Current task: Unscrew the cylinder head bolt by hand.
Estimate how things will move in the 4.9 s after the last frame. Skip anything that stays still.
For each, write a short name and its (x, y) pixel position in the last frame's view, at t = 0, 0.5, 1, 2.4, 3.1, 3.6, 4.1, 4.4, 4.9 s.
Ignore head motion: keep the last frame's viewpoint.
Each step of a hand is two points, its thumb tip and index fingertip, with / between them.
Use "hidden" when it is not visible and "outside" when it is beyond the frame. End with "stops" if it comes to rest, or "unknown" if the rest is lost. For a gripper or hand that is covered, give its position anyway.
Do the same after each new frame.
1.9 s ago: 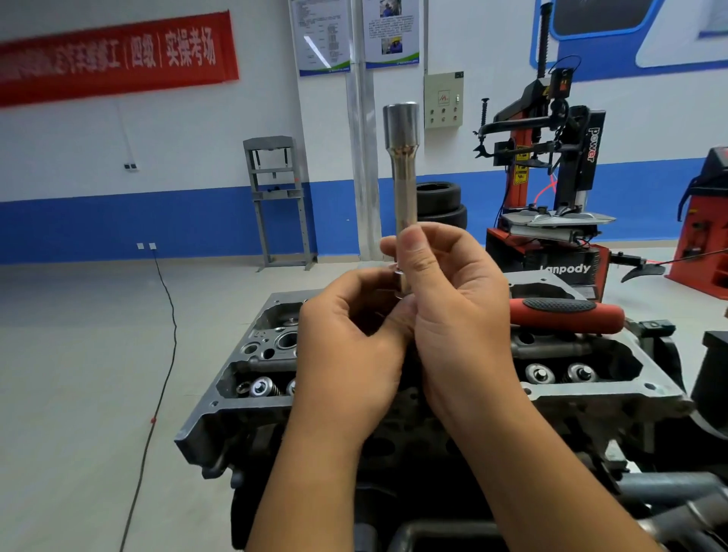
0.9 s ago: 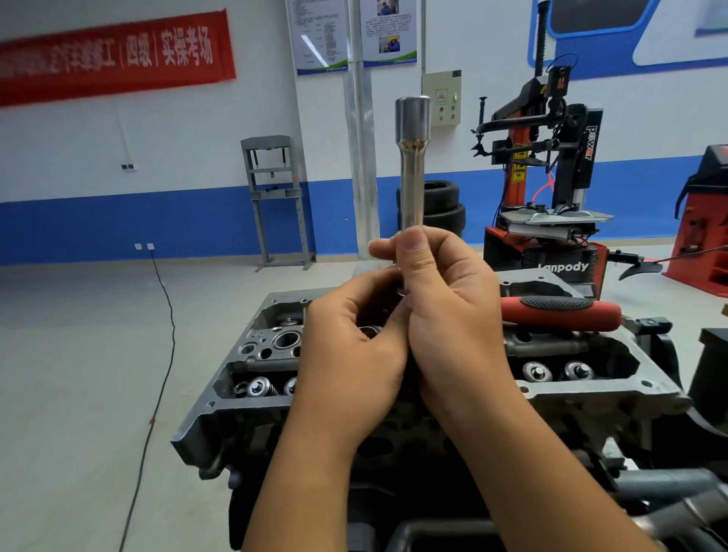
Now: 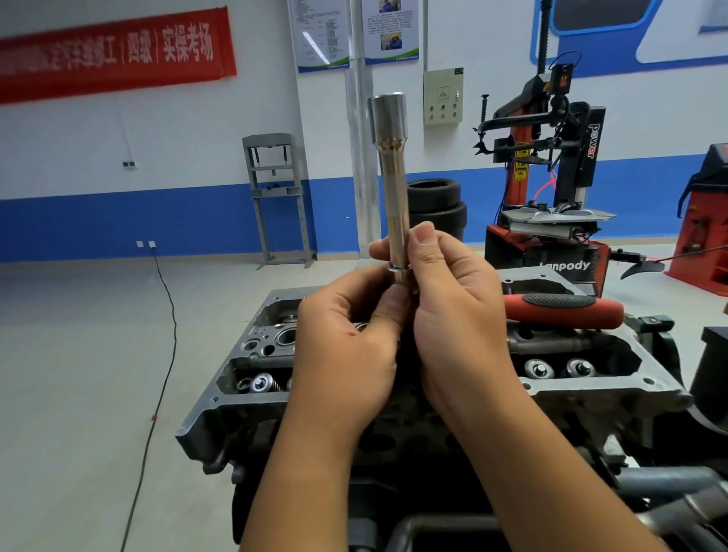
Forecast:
left hand: (406, 284)/(425, 273) (413, 288)/(411, 274) (412, 290)/(409, 276) (415, 301)/(416, 280) (409, 284)/(432, 268) (408, 283)/(433, 267) (405, 282)/(424, 269) (408, 283)/(429, 269) (404, 281)/(426, 259)
right hand: (418, 230)/(379, 252) (399, 231)/(385, 247) (386, 236)/(388, 249) (386, 241)/(395, 248) (410, 227)/(386, 253) (418, 226)/(385, 249) (398, 232)/(377, 251) (391, 232)/(384, 252) (409, 221)/(380, 253)

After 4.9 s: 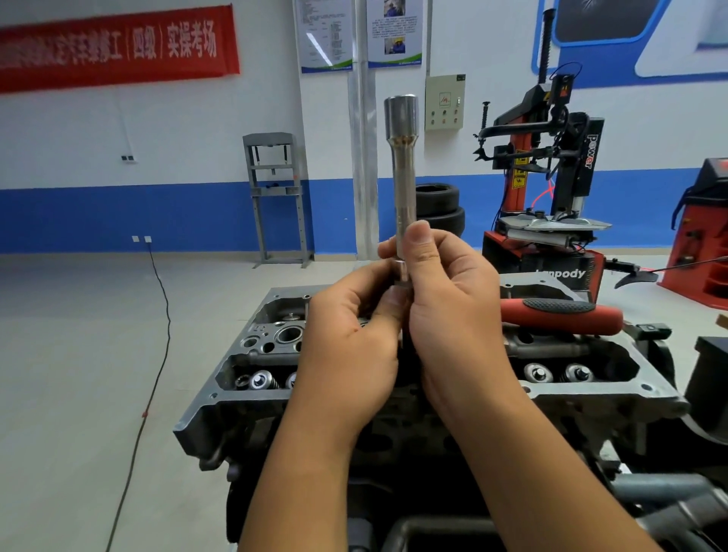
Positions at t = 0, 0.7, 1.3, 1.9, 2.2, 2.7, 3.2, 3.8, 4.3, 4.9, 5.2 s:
chrome socket extension with bit: (406, 211) (412, 208) (419, 209) (425, 207) (419, 205) (413, 209) (422, 208) (410, 209) (425, 210) (408, 210) (415, 210)
left hand: (407, 282)/(430, 261) (417, 293)/(414, 277) (415, 286)/(440, 275) (415, 287)/(424, 272) (424, 296)/(428, 279) (416, 296)/(417, 281) (416, 288)/(430, 274) (419, 286)/(434, 276) (418, 295)/(428, 275) (419, 294)/(435, 281) (408, 280)/(439, 275)
right hand: (415, 222)/(384, 253) (405, 226)/(389, 252) (428, 214)/(386, 257) (421, 218)/(393, 246) (422, 215)/(395, 246) (404, 224)/(388, 249) (422, 215)/(386, 250) (406, 218)/(395, 250) (404, 224)/(390, 249) (426, 220)/(384, 250) (416, 224)/(390, 244)

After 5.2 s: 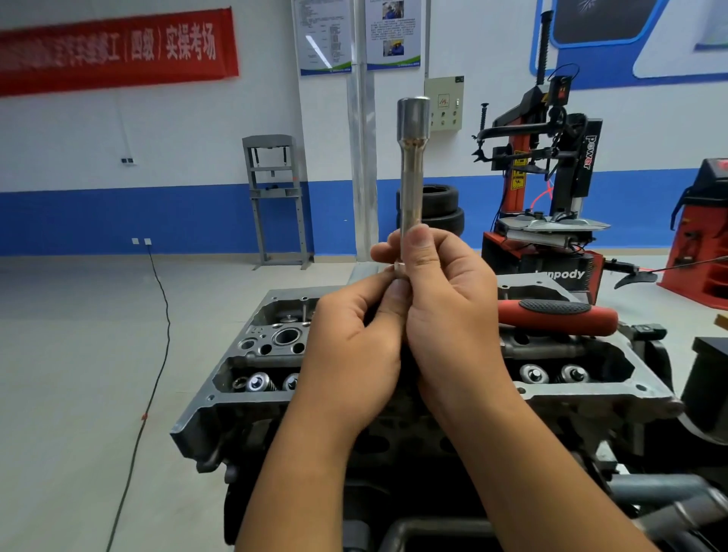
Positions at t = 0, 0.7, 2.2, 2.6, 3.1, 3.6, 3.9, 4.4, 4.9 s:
chrome socket extension with bit: (411, 212) (414, 210) (413, 211) (415, 210) (422, 208) (422, 206) (423, 207) (425, 207) (418, 208)
left hand: (405, 282)/(435, 277) (412, 295)/(421, 281) (407, 285)/(433, 278) (408, 284)/(434, 279) (417, 290)/(429, 280) (422, 302)/(426, 282) (418, 296)/(431, 279) (420, 302)/(427, 282) (417, 293)/(439, 280)
right hand: (411, 226)/(386, 246) (404, 230)/(389, 249) (427, 220)/(382, 256) (432, 219)/(385, 257) (430, 216)/(394, 249) (413, 220)/(390, 249) (423, 213)/(390, 248) (413, 220)/(393, 252) (422, 216)/(385, 252)

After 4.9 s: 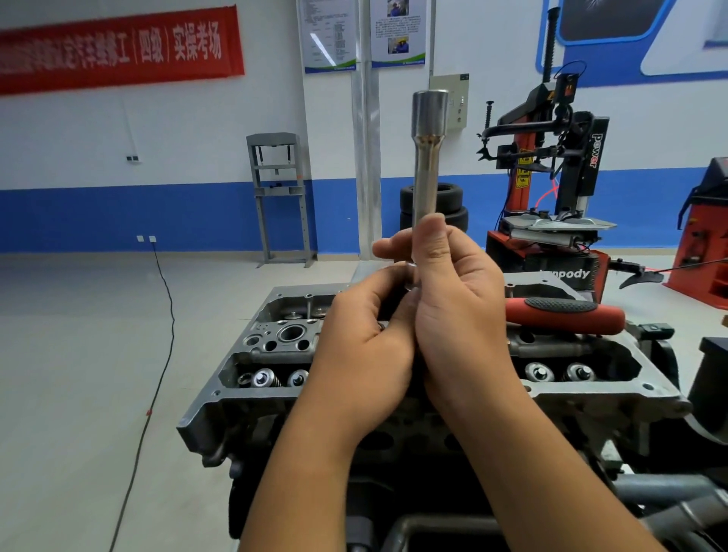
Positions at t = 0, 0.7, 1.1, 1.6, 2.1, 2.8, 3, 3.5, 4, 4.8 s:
chrome socket extension with bit: (424, 205) (428, 206) (422, 206) (419, 208) (422, 211) (401, 214) (398, 213) (420, 208) (421, 209) (410, 212)
left hand: (422, 291)/(444, 277) (420, 289)/(431, 277) (421, 290)/(432, 281) (413, 284)/(439, 276) (412, 286)/(431, 273) (416, 283)/(429, 270) (398, 284)/(423, 271) (420, 290)/(422, 284) (417, 284)/(419, 278) (423, 298)/(431, 274)
right hand: (429, 213)/(391, 250) (412, 223)/(397, 246) (416, 217)/(396, 248) (428, 215)/(386, 256) (434, 207)/(388, 250) (398, 237)/(390, 250) (413, 223)/(379, 256) (409, 228)/(395, 243) stops

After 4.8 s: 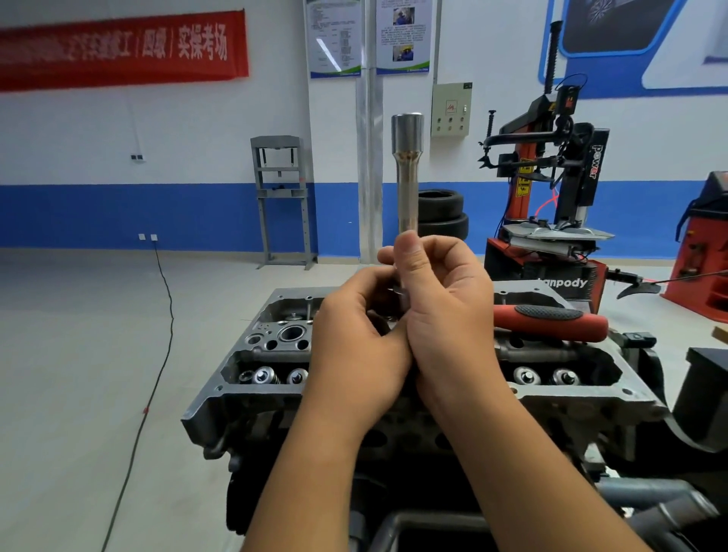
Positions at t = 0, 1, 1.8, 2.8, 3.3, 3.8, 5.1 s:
chrome socket extension with bit: (407, 221) (411, 219) (404, 221) (414, 219) (414, 219) (425, 220) (401, 221)
left hand: (418, 302)/(426, 280) (408, 289)/(437, 283) (414, 296)/(418, 280) (411, 288)/(433, 281) (414, 304)/(428, 281) (421, 303)/(438, 284) (415, 301)/(419, 288)
right hand: (401, 236)/(394, 256) (419, 227)/(388, 251) (397, 241)/(396, 255) (425, 224)/(390, 258) (422, 227)/(384, 257) (407, 234)/(395, 257) (390, 241)/(403, 256)

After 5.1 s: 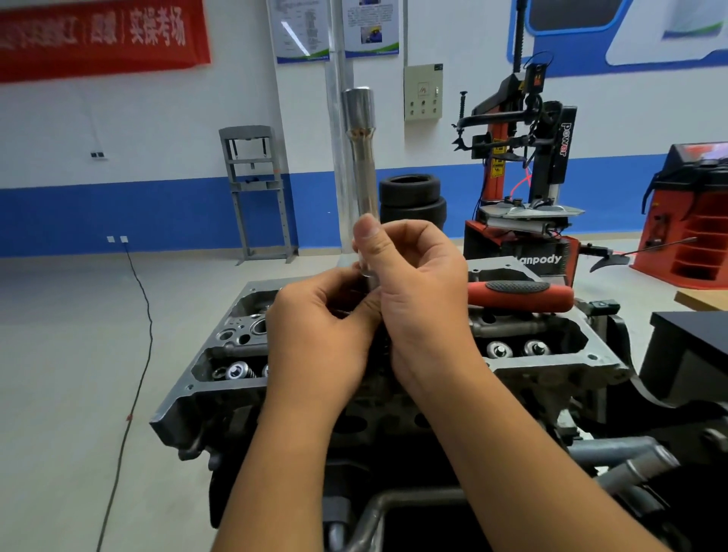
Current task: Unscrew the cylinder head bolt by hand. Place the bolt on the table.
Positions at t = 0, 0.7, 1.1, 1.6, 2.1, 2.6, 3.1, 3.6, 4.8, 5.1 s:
chrome socket extension with bit: (366, 203) (372, 201) (381, 198) (374, 202) (377, 200) (378, 198) (385, 197) (358, 197) outside hidden
left hand: (386, 284)/(389, 271) (374, 264)/(401, 260) (390, 274)/(406, 256) (381, 273)/(405, 253) (380, 276)/(396, 256) (378, 276)/(399, 249) (379, 288)/(394, 261) (369, 338)/(372, 348) outside unknown
right hand: (355, 224)/(371, 239) (371, 216)/(360, 237) (373, 208)/(352, 232) (378, 208)/(351, 235) (375, 208)/(350, 233) (373, 203)/(362, 229) (369, 211)/(358, 235) (370, 194)/(339, 233) outside unknown

